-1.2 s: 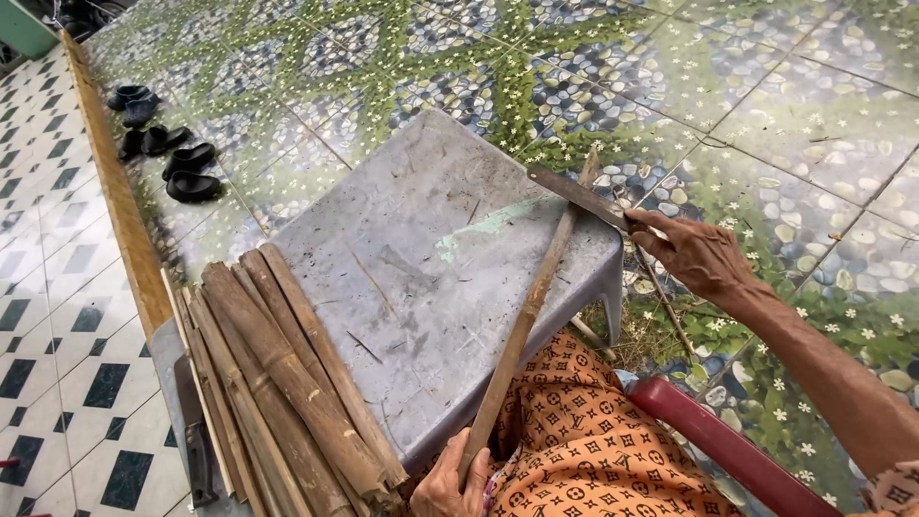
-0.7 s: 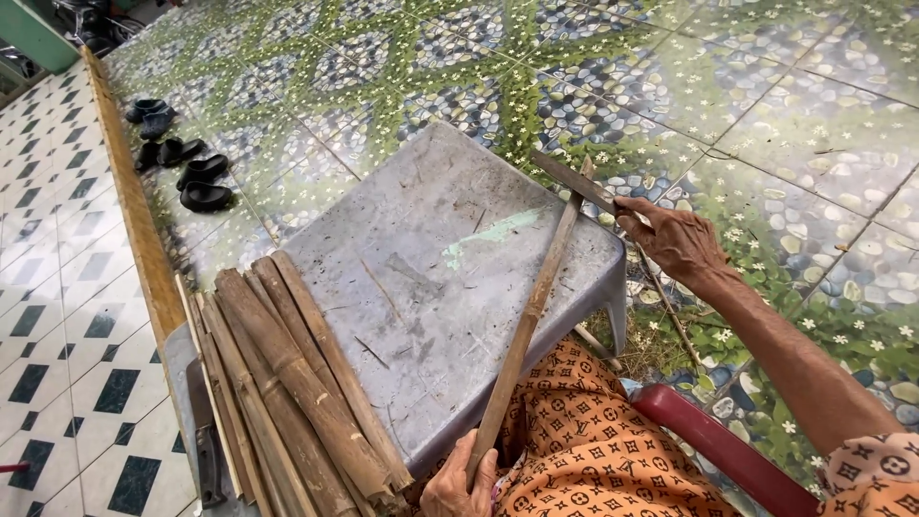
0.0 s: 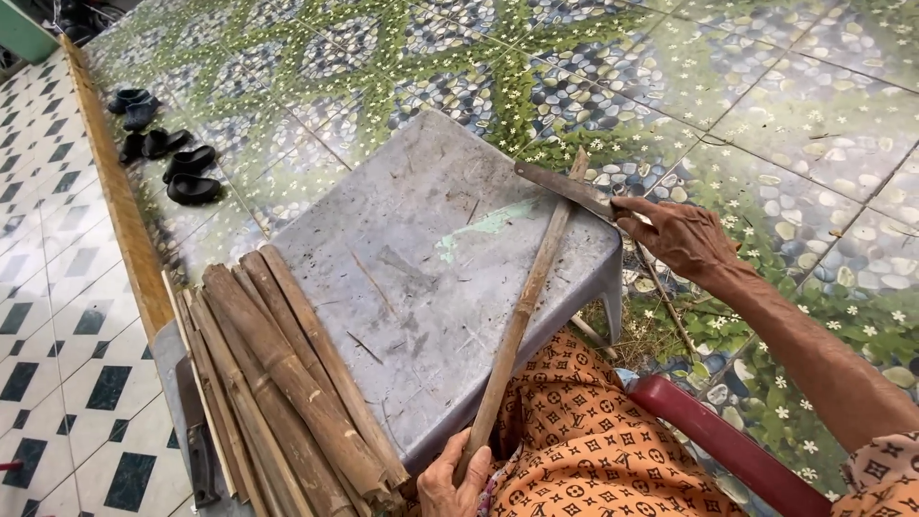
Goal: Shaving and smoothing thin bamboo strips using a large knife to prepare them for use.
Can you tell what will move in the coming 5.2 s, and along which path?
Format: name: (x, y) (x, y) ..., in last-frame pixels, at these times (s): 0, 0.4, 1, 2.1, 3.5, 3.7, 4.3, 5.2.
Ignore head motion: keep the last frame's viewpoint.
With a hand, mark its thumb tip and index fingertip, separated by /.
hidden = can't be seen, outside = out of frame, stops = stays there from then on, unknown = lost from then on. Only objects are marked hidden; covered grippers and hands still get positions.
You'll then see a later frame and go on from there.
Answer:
large knife with broad worn blade: (577, 192) (606, 171) (625, 172) (583, 187) (590, 189) (599, 173) (570, 221) (603, 181)
left hand: (486, 447)/(479, 429) (485, 447)/(478, 433) (486, 452)/(481, 442) (483, 449)/(451, 436) (483, 453)/(460, 427) stops
right hand: (630, 221)/(619, 201) (647, 209)/(639, 190) (657, 199)/(652, 187) (632, 220)/(626, 200) (639, 227)/(633, 209) (643, 210)/(640, 191) (634, 255)/(620, 232) (649, 215)/(646, 196)

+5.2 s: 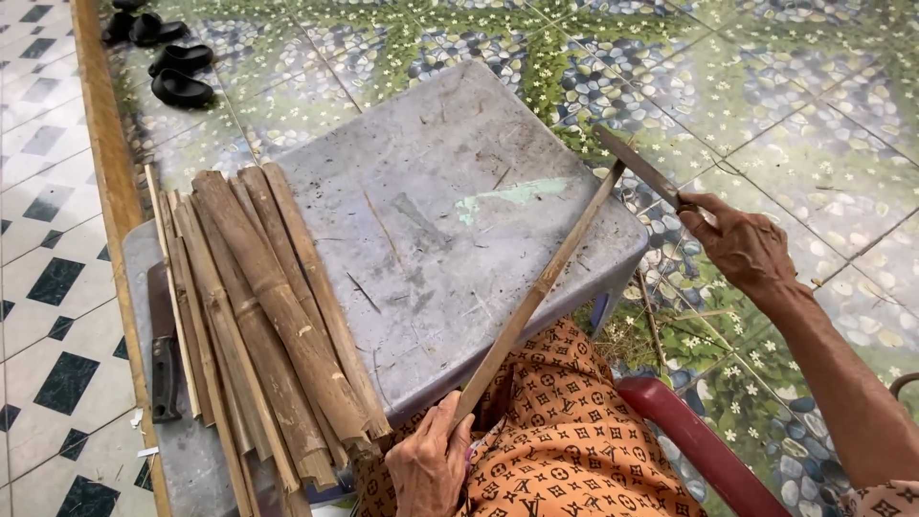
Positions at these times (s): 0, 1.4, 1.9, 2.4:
large knife with broad worn blade: (646, 172) (603, 186) (635, 162) (589, 238)
right hand: (686, 217)/(684, 198) (649, 225)/(646, 203) (675, 212)/(674, 193) (655, 288)/(644, 260)

